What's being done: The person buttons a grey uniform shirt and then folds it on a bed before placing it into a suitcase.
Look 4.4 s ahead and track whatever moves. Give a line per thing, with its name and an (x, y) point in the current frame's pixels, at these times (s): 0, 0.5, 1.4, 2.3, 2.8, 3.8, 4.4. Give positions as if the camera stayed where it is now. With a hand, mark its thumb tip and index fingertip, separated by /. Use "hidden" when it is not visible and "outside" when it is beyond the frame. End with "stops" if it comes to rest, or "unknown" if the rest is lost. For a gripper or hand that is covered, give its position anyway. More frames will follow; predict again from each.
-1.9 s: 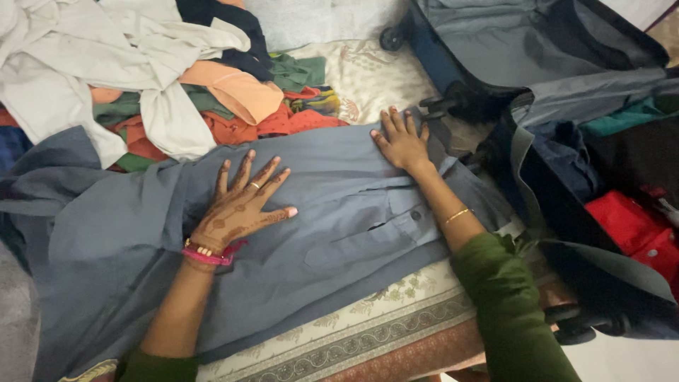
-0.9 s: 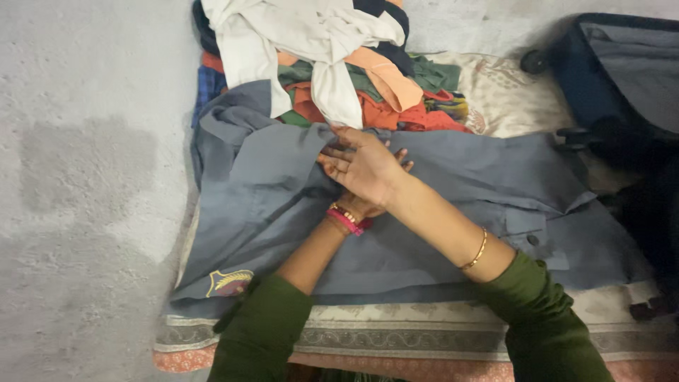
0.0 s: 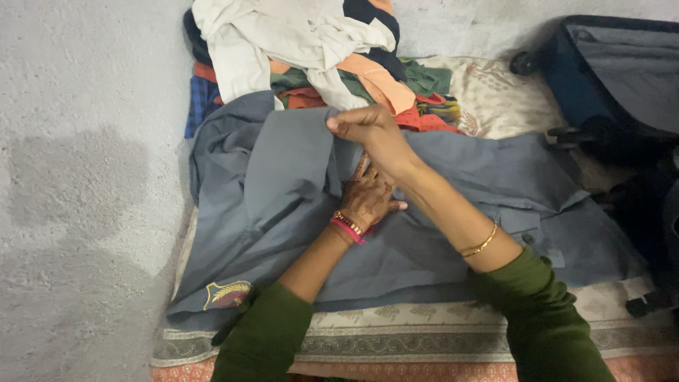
left hand: (406, 208)/(399, 165) (405, 208)/(401, 172) (408, 201)/(407, 165) (236, 187)/(235, 182) (212, 122)/(221, 120) (225, 107)/(206, 69) (202, 81)/(172, 52)
right hand: (331, 127)/(334, 141) (327, 137)/(312, 126) (393, 86)/(391, 87) (388, 180)/(377, 167) (305, 160)/(309, 138) (297, 100)/(303, 92) (283, 143)/(266, 109)

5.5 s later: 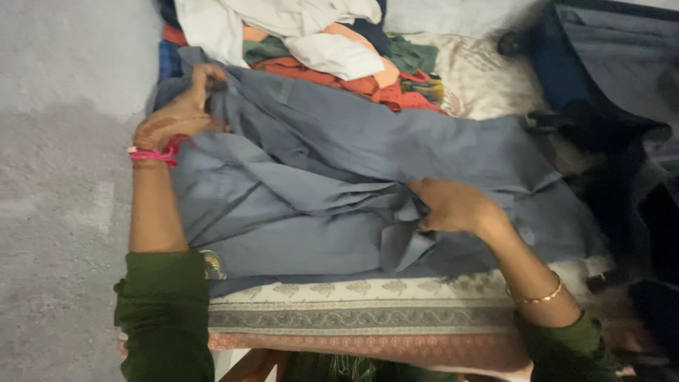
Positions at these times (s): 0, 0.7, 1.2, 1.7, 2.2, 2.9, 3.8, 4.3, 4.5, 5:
grey uniform shirt: (361, 186) (361, 180) (363, 184) (360, 187) (361, 188) (362, 190) (355, 192) (351, 191) (345, 189) (336, 186)
left hand: (225, 127)/(220, 77) (217, 135)/(241, 98) (204, 116)/(236, 98) (206, 110)/(231, 99) (237, 103)/(231, 100) (241, 92)/(230, 86) (235, 69)/(227, 64) (312, 188)/(330, 119) (308, 189)/(326, 120) (307, 183)/(322, 115)
right hand: (418, 224)/(407, 178) (450, 227)/(447, 182) (444, 276)/(438, 237) (486, 217)/(480, 192) (502, 163)/(490, 132) (402, 187)/(396, 173) (322, 208)/(312, 194) (359, 181)/(358, 134) (387, 183)/(390, 142) (505, 159)/(523, 142)

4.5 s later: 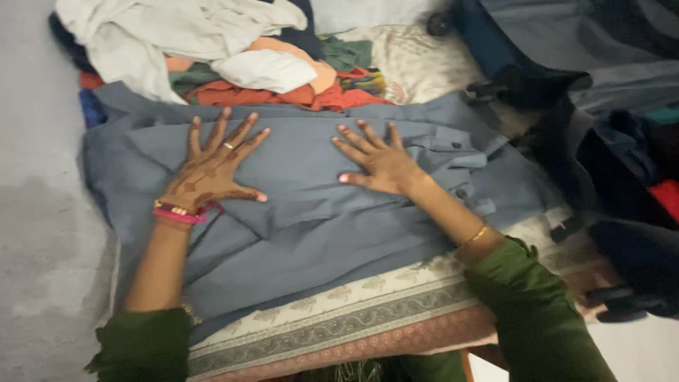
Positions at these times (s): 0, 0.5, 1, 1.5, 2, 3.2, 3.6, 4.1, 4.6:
grey uniform shirt: (302, 196) (293, 195) (280, 188) (277, 192) (275, 195) (268, 195) (265, 194) (265, 185) (242, 190)
left hand: (263, 206)/(265, 132) (262, 199)/(261, 129) (416, 158)/(405, 123) unknown
right hand: (342, 181)/(337, 140) (449, 133)/(462, 113) (445, 127)/(448, 110) (490, 175)/(478, 164) (483, 256)/(479, 225) (430, 172)/(429, 152) (423, 164)/(421, 144) (400, 145)/(398, 124) (304, 178)/(296, 148)

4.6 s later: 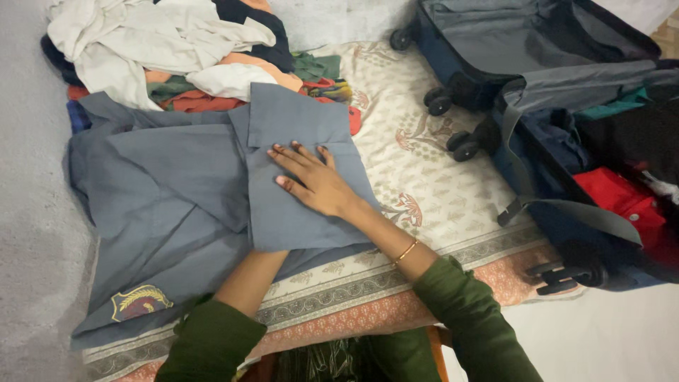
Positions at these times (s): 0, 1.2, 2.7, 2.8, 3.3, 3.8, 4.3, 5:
grey uniform shirt: (223, 196) (228, 204) (290, 198) (318, 198) (367, 206) (360, 214) (346, 216) (346, 218)
left hand: (277, 175)/(306, 164) (250, 199)/(248, 172) (453, 212)/(484, 202) (486, 208)/(518, 199) (468, 211)/(508, 182) (205, 210)/(165, 188) (204, 224)/(198, 211) (229, 249)/(187, 215)
right hand: (281, 181)/(273, 154) (271, 233)/(263, 196) (406, 140)/(387, 105) (432, 137)/(411, 105) (473, 150)/(451, 124) (508, 129)/(506, 100) (384, 221)/(341, 183) (233, 170)/(207, 165)

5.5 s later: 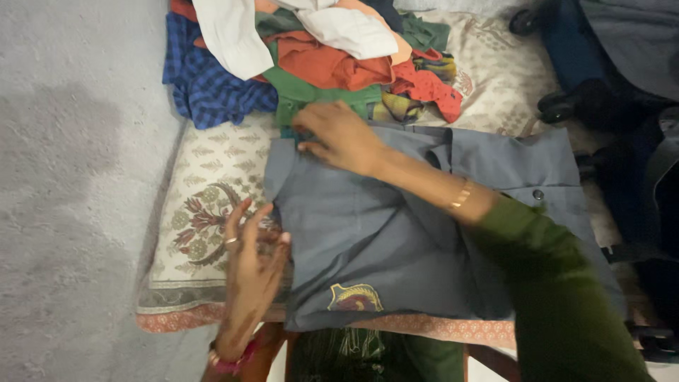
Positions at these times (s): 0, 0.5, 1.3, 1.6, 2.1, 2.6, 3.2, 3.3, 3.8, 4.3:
left hand: (285, 240)/(269, 208) (302, 298)/(295, 257) (300, 278)/(292, 253) (329, 260)/(323, 220) (369, 268)/(366, 220) (336, 183)/(326, 161) (327, 128)/(316, 99) (328, 118)/(319, 86) (325, 98)/(316, 80) (310, 90)/(306, 83)
right hand: (307, 153)/(299, 134) (359, 282)/(346, 266) (361, 224)/(357, 212) (407, 183)/(398, 167) (387, 202)/(382, 166) (393, 182)/(384, 154) (400, 185)/(389, 156) (386, 209)/(371, 179) (372, 227)/(355, 201) (397, 201)/(392, 191)

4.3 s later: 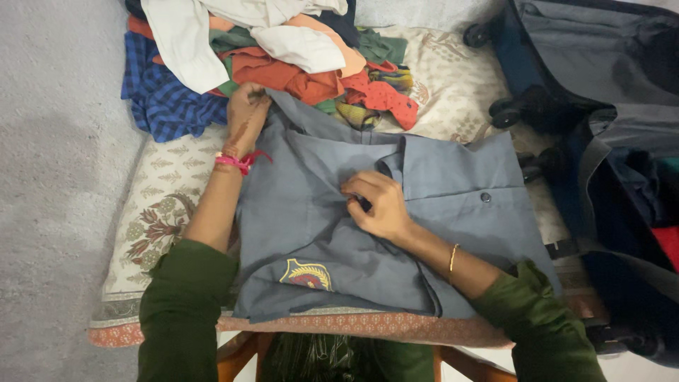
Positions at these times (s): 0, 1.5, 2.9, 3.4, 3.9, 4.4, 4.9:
grey uniform shirt: (384, 221) (389, 227) (389, 227) (387, 226) (386, 226) (393, 221) (403, 218)
left hand: (269, 96)/(265, 89) (280, 106)/(271, 115) (284, 122)/(284, 131) (291, 118)/(273, 102) (292, 119)/(266, 93) (297, 113)/(266, 87) (294, 104)/(266, 93)
right hand: (352, 199)/(346, 190) (349, 212)/(342, 199) (341, 204)/(334, 179) (351, 213)/(326, 194) (371, 212)/(358, 178) (535, 228)/(556, 202) (546, 223)/(543, 183)

